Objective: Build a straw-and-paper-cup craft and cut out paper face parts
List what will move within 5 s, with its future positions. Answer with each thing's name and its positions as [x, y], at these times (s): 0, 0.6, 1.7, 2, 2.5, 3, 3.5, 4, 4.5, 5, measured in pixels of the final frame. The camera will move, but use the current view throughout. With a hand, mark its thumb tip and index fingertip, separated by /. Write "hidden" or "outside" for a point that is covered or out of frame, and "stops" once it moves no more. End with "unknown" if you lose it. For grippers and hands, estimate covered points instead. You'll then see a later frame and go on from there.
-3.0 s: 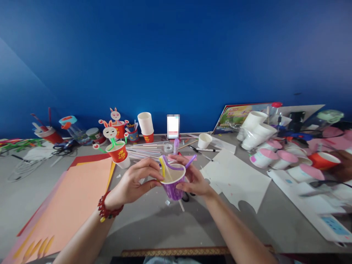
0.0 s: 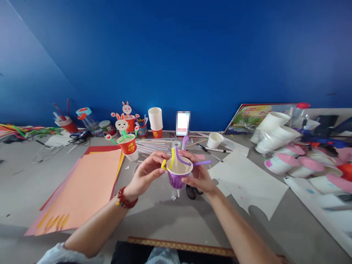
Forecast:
purple paper cup with straws: [179, 174] [177, 172] [175, 173] [174, 173] [175, 172] [173, 172] [173, 183] stops
left hand: [164, 169]/[165, 165] [162, 166]/[161, 164] [164, 165]/[161, 166] [163, 166]/[160, 168] [161, 164]/[159, 165] [167, 172]/[168, 161] [166, 179]/[173, 166] [173, 189]/[174, 171] stops
right hand: [181, 180]/[181, 154] [178, 177]/[178, 154] [174, 177]/[175, 154] [173, 177]/[174, 155] [173, 176]/[176, 152] [171, 181]/[172, 155] [180, 166]/[175, 158] [178, 165]/[179, 166] stops

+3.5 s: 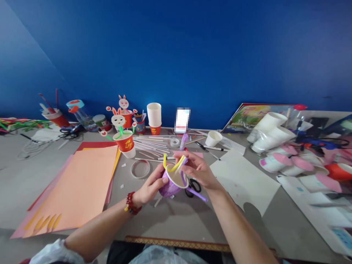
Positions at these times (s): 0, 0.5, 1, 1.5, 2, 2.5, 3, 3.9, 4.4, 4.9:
purple paper cup with straws: [173, 183] [172, 181] [173, 181] [173, 181] [173, 183] [172, 185] [175, 185] [139, 169] [140, 165] [140, 165]
left hand: [167, 179]/[173, 165] [173, 189]/[174, 170] [173, 191]/[175, 169] [174, 191]/[176, 168] [173, 191]/[175, 170] [172, 192]/[176, 171] [176, 192]/[179, 168] [139, 164]/[138, 163] [139, 169]/[133, 156] [166, 195]/[169, 195]
right hand: [182, 166]/[176, 157] [180, 165]/[180, 166] [182, 161]/[180, 162] [181, 162]/[180, 165] [181, 163]/[180, 164] [178, 164]/[178, 166] [181, 162]/[181, 165] [180, 176]/[181, 179] [180, 179]/[180, 183] [235, 173]/[232, 172]

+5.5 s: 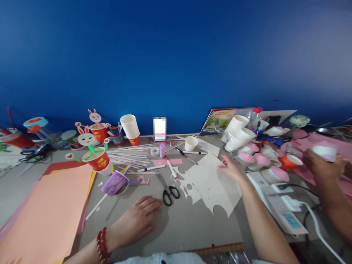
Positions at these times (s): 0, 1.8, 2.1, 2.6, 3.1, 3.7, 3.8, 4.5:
large white paper sheet: [216, 183] [230, 151] [214, 155] [186, 191] [174, 213] [175, 206] stops
short white paper cup: [191, 144] [191, 144] [191, 144] [191, 144] [191, 144] [189, 143] [190, 144] [150, 190]
left hand: [153, 226]/[163, 214] outside/[230, 238] [209, 239]/[210, 242] [158, 188]/[158, 190] [145, 200]/[147, 190] [144, 209]/[151, 200] [142, 208]/[147, 199] [140, 206]/[144, 180]
right hand: [220, 165]/[219, 156] [256, 144]/[266, 133] [241, 145]/[248, 140] [207, 183]/[210, 179] [199, 196]/[197, 186] [190, 145]/[189, 145] [190, 147]/[188, 146] [155, 200]/[152, 202]

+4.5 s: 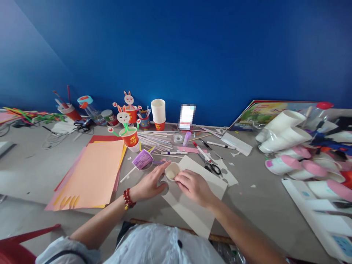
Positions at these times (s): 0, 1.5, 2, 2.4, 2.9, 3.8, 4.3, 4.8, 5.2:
left hand: [164, 183]/[170, 161] [154, 178]/[162, 171] [155, 178]/[161, 170] [154, 178]/[161, 170] [156, 177]/[167, 165] [172, 181]/[183, 169] [173, 182]/[183, 166] [172, 182]/[179, 163] [171, 183]/[176, 170]
right hand: [179, 181]/[175, 182] [178, 184]/[174, 185] [175, 183]/[172, 184] [175, 183]/[172, 184] [175, 184]/[172, 184] [181, 186]/[175, 178] [193, 183]/[189, 175] [193, 180]/[188, 174] [193, 180]/[188, 172]

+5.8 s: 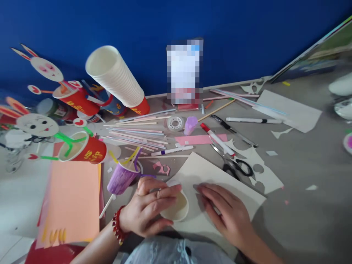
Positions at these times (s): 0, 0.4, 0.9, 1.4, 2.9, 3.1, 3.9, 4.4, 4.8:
short white paper cup: [174, 205] [172, 207] [170, 213] [169, 213] [168, 218] [169, 215] [170, 210] stops
black and white pen: [233, 131] [233, 131] [233, 131] [233, 131] [213, 138] [218, 151] [197, 237] [186, 226] [184, 227]
left hand: [170, 221]/[176, 199] [170, 220]/[177, 200] [169, 224]/[178, 207] [168, 227]/[176, 209] [169, 228]/[176, 211] [169, 228]/[176, 210] [169, 235]/[172, 217] stops
right hand: [208, 199]/[197, 190] [204, 204]/[195, 197] [229, 131]/[229, 128] [231, 133]/[232, 129] [220, 143]/[224, 134] [225, 174]/[220, 168] [181, 239]/[176, 233] [176, 228]/[171, 228] [176, 225]/[174, 231]

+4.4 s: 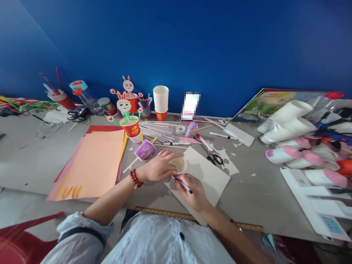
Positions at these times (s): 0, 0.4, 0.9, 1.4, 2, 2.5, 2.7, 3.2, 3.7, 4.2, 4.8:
black and white pen: [183, 185] [181, 188] [187, 184] [196, 175] [207, 168] [214, 165] [215, 163] [215, 157] [212, 157] [215, 171] [223, 159]
right hand: [178, 180]/[174, 181] [177, 182]/[175, 187] [181, 181]/[177, 182] [186, 177]/[184, 178] [188, 172]/[187, 173] [189, 168]/[189, 170] [189, 167]/[191, 169] [188, 159]/[188, 161] [187, 160]/[186, 161] [190, 172]/[190, 173] [199, 160]/[199, 161]

